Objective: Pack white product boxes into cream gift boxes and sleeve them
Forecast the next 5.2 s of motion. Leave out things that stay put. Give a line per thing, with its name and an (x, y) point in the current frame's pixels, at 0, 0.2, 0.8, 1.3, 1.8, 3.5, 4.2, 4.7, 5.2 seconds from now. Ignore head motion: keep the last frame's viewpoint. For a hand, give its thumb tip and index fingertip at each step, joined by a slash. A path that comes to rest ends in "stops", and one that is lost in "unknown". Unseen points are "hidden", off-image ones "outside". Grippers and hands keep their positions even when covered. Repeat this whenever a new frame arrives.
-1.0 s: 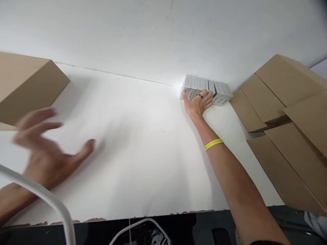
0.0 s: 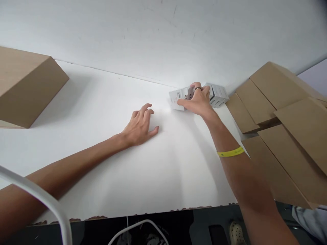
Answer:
white product box: (192, 93) (182, 92) (188, 98) (180, 104) (175, 129) (110, 126) (154, 124) (154, 126) (161, 127)
white product box: (187, 95) (178, 96) (184, 102) (177, 110) (172, 137) (107, 120) (158, 134) (155, 135) (162, 134)
white product box: (182, 97) (173, 98) (180, 105) (173, 116) (170, 146) (103, 113) (158, 145) (155, 146) (160, 143)
white product box: (176, 100) (168, 102) (174, 109) (169, 122) (170, 158) (95, 101) (157, 159) (156, 161) (157, 157)
left hand: (157, 127)/(154, 115) (158, 126)/(154, 113) (156, 126)/(155, 113) (159, 139)/(153, 103) (159, 165)/(169, 127) (86, 105)/(97, 105) (143, 176)/(140, 117) (153, 183)/(151, 116) (158, 172)/(169, 132)
right hand: (178, 103)/(190, 89) (169, 102)/(176, 89) (175, 116)/(189, 99) (173, 134)/(183, 110) (174, 174)/(177, 138) (170, 165)/(173, 136) (159, 167)/(163, 120) (157, 177)/(162, 117) (156, 172)/(164, 116)

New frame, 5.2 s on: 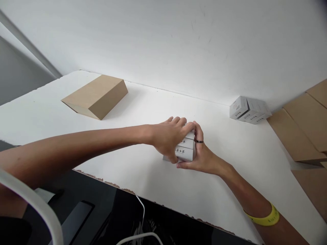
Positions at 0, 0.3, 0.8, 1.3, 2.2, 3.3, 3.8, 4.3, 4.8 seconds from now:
white product box: (188, 129) (159, 104) (126, 78) (139, 97) (136, 96) (128, 91) stops
white product box: (188, 135) (160, 111) (131, 86) (139, 107) (136, 106) (129, 99) stops
white product box: (185, 143) (161, 118) (135, 92) (139, 114) (137, 113) (128, 105) stops
white product box: (180, 154) (161, 129) (138, 100) (139, 120) (138, 119) (129, 111) stops
stack of four white product boxes: (249, 110) (249, 110) (249, 110) (249, 110) (249, 110) (249, 106) (234, 109) (221, 122) (214, 125)
left hand: (180, 167)/(193, 136) (163, 132)/(164, 108) (146, 104)/(137, 82) (145, 121)/(143, 101) (144, 123)/(134, 98) (190, 134)/(191, 121) (189, 134)/(190, 123) stops
right hand: (178, 168)/(191, 121) (194, 170)/(207, 130) (214, 179)/(221, 142) (223, 176)/(236, 142) (215, 155)/(222, 135) (231, 111)/(268, 109) (227, 118)/(249, 105) (221, 127)/(223, 109) (214, 136)/(231, 115)

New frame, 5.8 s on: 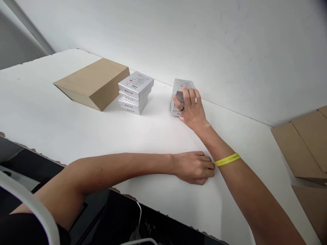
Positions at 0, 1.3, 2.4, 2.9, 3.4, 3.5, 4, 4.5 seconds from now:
cream gift box with hinged lid: hidden hidden hidden hidden (272, 180) (231, 168) (208, 159) (211, 164)
left hand: (207, 176)/(207, 177) (206, 175)/(205, 175) (209, 169)/(211, 172) (210, 168)/(213, 171) (207, 159)/(208, 139) (200, 161)/(197, 138) (182, 167)/(173, 164) (185, 170)/(179, 175)
right hand: (182, 112)/(174, 96) (208, 111)/(209, 106) unknown

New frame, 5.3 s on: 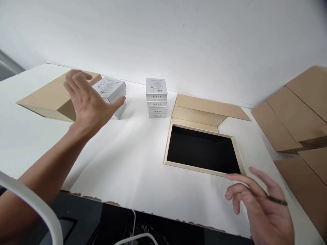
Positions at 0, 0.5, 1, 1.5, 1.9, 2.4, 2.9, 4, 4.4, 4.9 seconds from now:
white product box: (109, 88) (112, 94) (183, 152) (182, 153) (182, 153) (182, 153) (182, 153) (182, 153) hidden hidden
white product box: (113, 99) (113, 99) (113, 99) (113, 95) (105, 91) (200, 149) (201, 149) (182, 149) (185, 154) (183, 152)
white product box: (115, 108) (115, 108) (115, 108) (115, 108) (115, 108) (115, 108) (115, 108) (115, 108) (115, 108) (100, 97)
left hand: (126, 97)/(98, 84) (136, 109)/(107, 84) (204, 173)/(199, 158) (132, 105)/(111, 88) (117, 98)/(81, 85) (199, 163)/(216, 141) (204, 164)/(204, 143) (199, 170)/(197, 152) (189, 167)/(193, 143) (116, 107)/(87, 98)
right hand: (244, 187)/(251, 168) (215, 176)/(223, 164) (211, 176)/(221, 163) (210, 177)/(219, 164) (209, 177)/(219, 164) (210, 177)/(220, 164) (209, 176)/(233, 167) (208, 177)/(228, 167) (206, 177)/(227, 168) (207, 177)/(224, 167)

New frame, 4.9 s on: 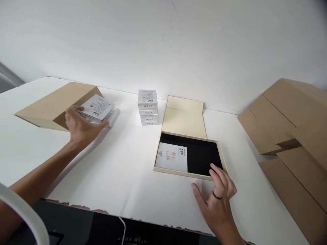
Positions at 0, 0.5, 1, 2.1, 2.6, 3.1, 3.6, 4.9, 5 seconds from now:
white product box: (96, 109) (116, 127) (133, 130) (208, 161) (205, 164) (203, 162) (204, 165) stops
white product box: (109, 119) (109, 119) (109, 119) (109, 119) (109, 119) (109, 119) (106, 120) (120, 124) (142, 141)
left hand: (110, 117)/(85, 110) (124, 136)/(108, 112) (144, 149)/(127, 123) (207, 182)/(207, 151) (212, 186)/(213, 163) (136, 126)/(125, 112) (117, 128)/(96, 116) (144, 144)/(128, 115) (146, 148)/(138, 122)
right hand: (196, 182)/(209, 171) (195, 182)/(210, 171) (196, 182)/(211, 172) (197, 183)/(221, 174) (205, 183)/(218, 169) (194, 180)/(190, 166) (196, 179)/(195, 161) (212, 184)/(216, 167) (213, 185)/(217, 168)

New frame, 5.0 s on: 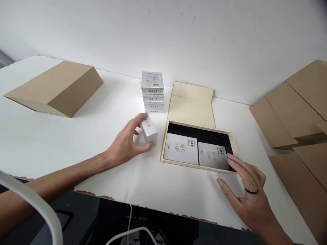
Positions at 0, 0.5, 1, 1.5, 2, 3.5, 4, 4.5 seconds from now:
white product box: (181, 149) (181, 149) (181, 149) (186, 151) (186, 149) (173, 155) (173, 155) hidden
white product box: (148, 129) (209, 143) (219, 150) (217, 154) (216, 154) (212, 160) (212, 160) hidden
cream gift box with hinged lid: (199, 144) (199, 144) (199, 144) (199, 144) (199, 144) (194, 149) (192, 147) (190, 153)
left hand: (150, 137)/(141, 107) (189, 153)/(194, 142) (216, 172)/(214, 147) (193, 173)/(201, 145) (184, 169)/(195, 150) (158, 182)/(170, 134) (145, 191)/(155, 130) (150, 189)/(160, 128)
right hand: (221, 177)/(227, 161) (221, 177)/(231, 161) (224, 177)/(235, 163) (207, 173)/(202, 151) (205, 169)/(205, 158) (202, 98)/(205, 96) (239, 129)/(247, 107) (221, 221)/(234, 194)

